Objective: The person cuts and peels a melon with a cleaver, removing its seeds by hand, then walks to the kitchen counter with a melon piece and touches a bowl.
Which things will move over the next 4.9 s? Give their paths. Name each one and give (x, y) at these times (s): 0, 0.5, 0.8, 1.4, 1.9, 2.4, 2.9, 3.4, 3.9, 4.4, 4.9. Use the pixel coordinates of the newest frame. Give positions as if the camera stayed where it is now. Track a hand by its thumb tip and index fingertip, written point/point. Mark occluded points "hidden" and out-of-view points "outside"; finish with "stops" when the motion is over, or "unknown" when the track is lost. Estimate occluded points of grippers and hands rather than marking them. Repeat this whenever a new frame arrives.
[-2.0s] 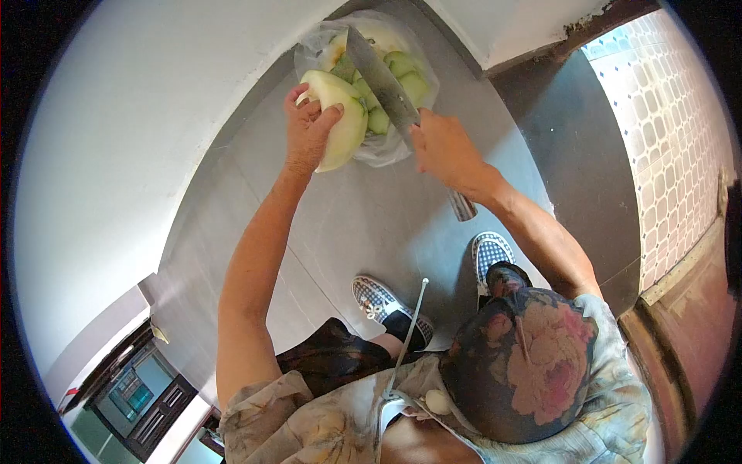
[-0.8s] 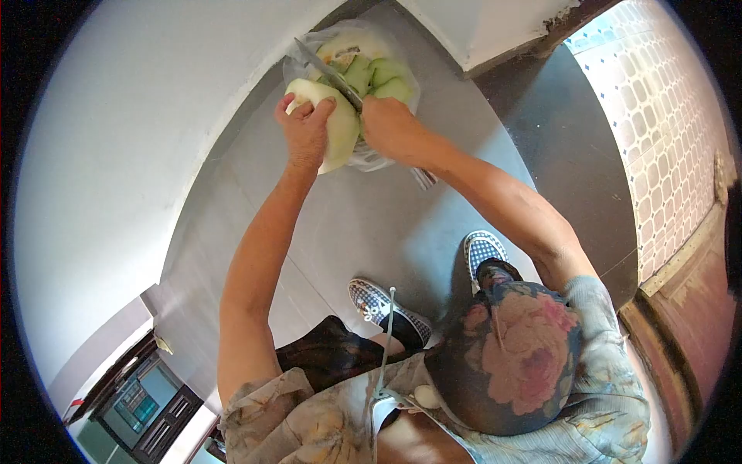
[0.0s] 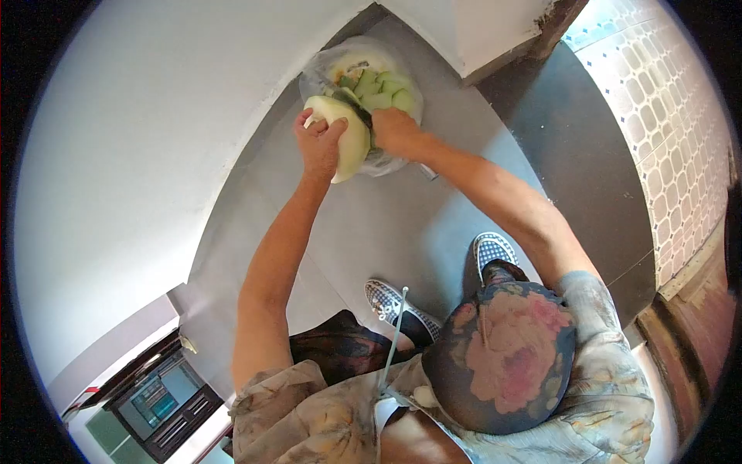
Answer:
steel cleaver: (354, 107) (367, 99) (362, 86) (354, 84) (355, 100) (360, 99) (345, 89) (360, 96) (362, 104) (365, 108) (358, 103)
left hand: (344, 122)/(322, 113) (344, 139)/(341, 131) (365, 155)/(352, 147) (370, 167)/(357, 158) (369, 163)/(358, 153) (371, 164)/(359, 152) (373, 159)/(361, 149) (379, 172)/(367, 162) (372, 166)/(357, 157) stops
right hand: (375, 132)/(378, 130) (388, 124)/(398, 126) (392, 120)/(400, 118) (392, 120)/(398, 113) (395, 142)/(397, 131) (396, 143)/(399, 132) (385, 122)/(394, 118) (389, 126)/(402, 130) (388, 131)/(404, 144) (387, 133)/(405, 147) (383, 131)/(394, 138)

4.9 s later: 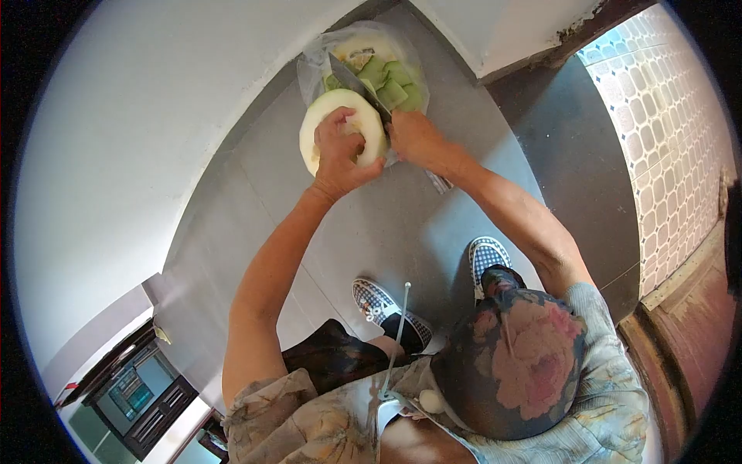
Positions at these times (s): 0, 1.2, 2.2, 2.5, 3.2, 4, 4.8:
steel cleaver: (363, 92) (378, 94) (370, 91) (345, 82) (368, 95) stops
left hand: (375, 161)/(361, 150) (380, 152)/(344, 121) (380, 142)/(349, 117) (380, 142)/(351, 122) (377, 152)/(352, 127) (369, 159)/(346, 132) (373, 168)/(356, 136)
right hand: (387, 124)/(398, 132) (413, 142)/(422, 138) (408, 139)/(418, 135) (388, 126)/(394, 120) (398, 134)/(411, 138) (391, 125)/(401, 139) (412, 136)/(420, 133)

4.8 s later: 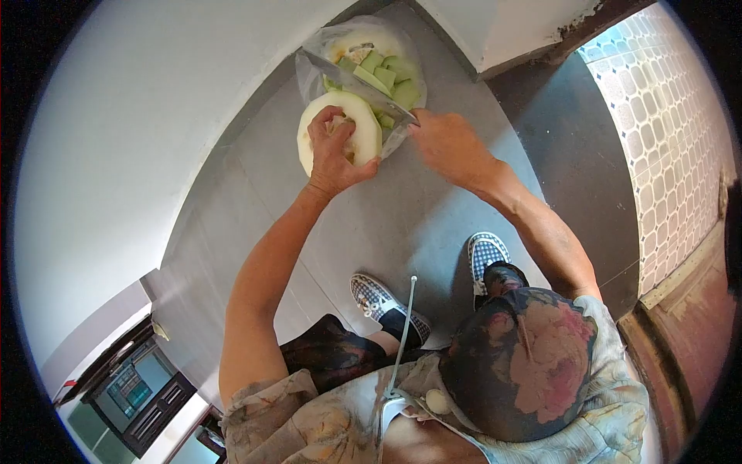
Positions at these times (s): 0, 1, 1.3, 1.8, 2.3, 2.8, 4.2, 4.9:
steel cleaver: (364, 89) (349, 89) (360, 82) (351, 82) (350, 90) (367, 75) (361, 87) (348, 84)
left hand: (372, 162)/(355, 129) (373, 161)/(355, 129) (374, 165)/(357, 131) (371, 162)/(354, 131) (369, 158)/(353, 125) (370, 174)/(363, 138) stops
right hand: (411, 129)/(419, 126) (390, 126)/(400, 125) (396, 118)/(409, 117) (380, 114)/(395, 119) (381, 118)/(394, 125) (399, 106)/(413, 113) (409, 126)/(417, 123) (391, 118)/(400, 118)

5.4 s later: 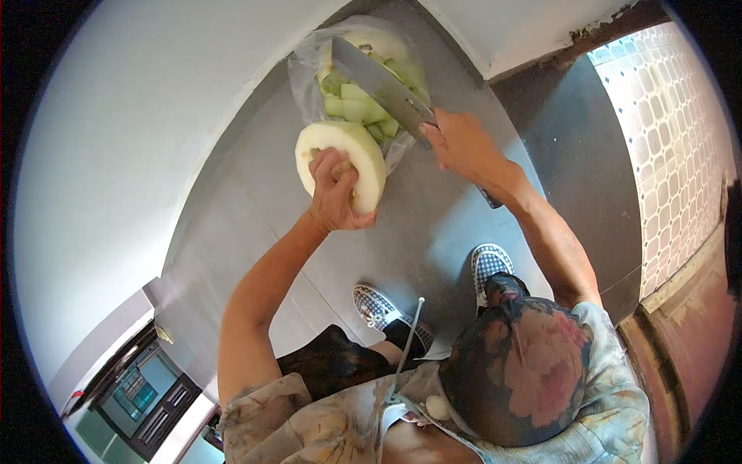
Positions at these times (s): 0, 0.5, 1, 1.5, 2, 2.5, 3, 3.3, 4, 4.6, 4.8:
peeled melon half: (342, 166) (341, 169) (339, 169) (336, 144) (323, 133) (308, 124) (311, 122) stops
steel cleaver: (385, 89) (364, 112) (350, 123) (344, 96) (368, 91) (375, 102) (363, 114) (362, 108) (341, 93) (344, 97) (346, 104)
left hand: (374, 206)/(357, 174) (373, 210)/(355, 184) (373, 209)/(349, 179) (354, 175)/(334, 147) (308, 119)/(308, 108) (275, 92)/(298, 88) (273, 92)/(296, 88) (312, 107)/(308, 100) (313, 102)/(307, 100) (317, 98)/(311, 97) (311, 96)/(307, 96)
right hand: (423, 127)/(433, 134) (413, 148)/(421, 144) (395, 160)/(399, 155) (379, 125)/(384, 127) (393, 125)/(404, 133) (396, 143)/(406, 150) (386, 153)/(395, 159) (384, 153)/(397, 157) (358, 133)/(370, 130) (359, 128)/(366, 124) (370, 144)/(380, 142)

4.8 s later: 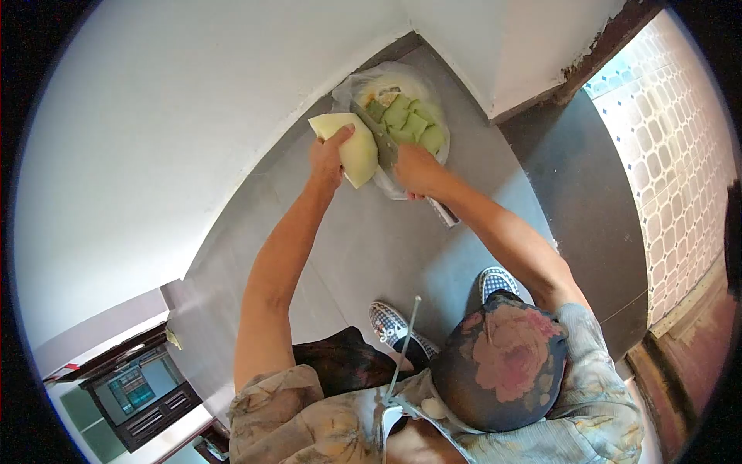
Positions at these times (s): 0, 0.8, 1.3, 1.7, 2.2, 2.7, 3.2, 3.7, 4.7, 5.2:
peeled melon half: (348, 146) (338, 156) (317, 156) (320, 142) (336, 142) (373, 148) (334, 134) (336, 131) (360, 143) (369, 158)
steel cleaver: (376, 137) (379, 143) (393, 137) (423, 132) (436, 126) (427, 113) (412, 132) (417, 130) (413, 135) (411, 139)
left hand: (348, 128)/(344, 128) (335, 146)/(336, 137) (289, 149)/(298, 135) (289, 137)/(301, 119) (332, 164)/(334, 126) (370, 195)/(396, 150) (342, 172)/(342, 144) (322, 145)/(319, 150) (333, 141)/(325, 118) (350, 158)/(343, 139)
right hand: (394, 171)/(402, 170) (398, 164)/(407, 168) (414, 161)/(420, 160) (439, 164)/(440, 161) (455, 164)/(460, 167) (451, 163)/(459, 162) (438, 173)/(445, 167) (442, 171)/(449, 171) (436, 179)/(443, 173) (431, 185)/(436, 178)

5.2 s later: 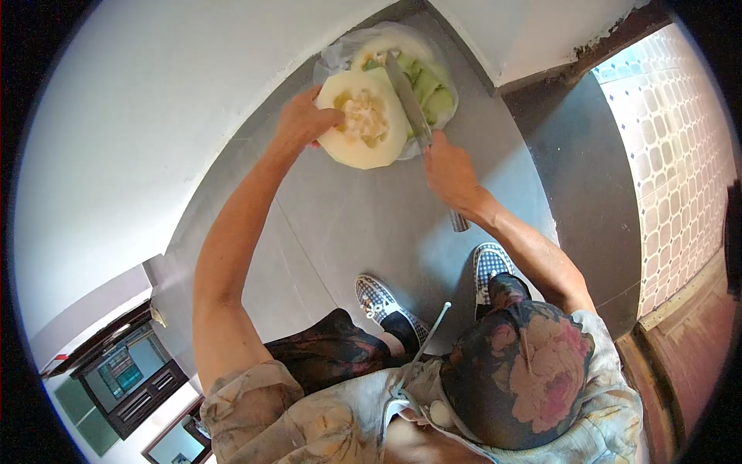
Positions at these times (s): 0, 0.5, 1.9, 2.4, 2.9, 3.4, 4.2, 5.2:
peeled melon half: (362, 118) (362, 140) (376, 130) (378, 130) (375, 130) (352, 93) (348, 80) (379, 89)
steel cleaver: (409, 101) (408, 104) (423, 85) (418, 84) (419, 90) (434, 76) (452, 100) (470, 101)
left hand: (342, 118)/(334, 98) (339, 145)/(338, 132) (391, 145)/(393, 107) (390, 146)/(396, 121) (391, 138)/(390, 120) (345, 79)/(349, 70) (343, 63)/(359, 41) (401, 89)/(394, 74)
right hand: (429, 151)/(434, 144) (431, 152)/(436, 142) (448, 133)/(455, 122) (440, 133)/(447, 126) (443, 137)/(450, 128) (461, 124)/(463, 106) (474, 154)/(474, 127) (391, 76)/(404, 42)

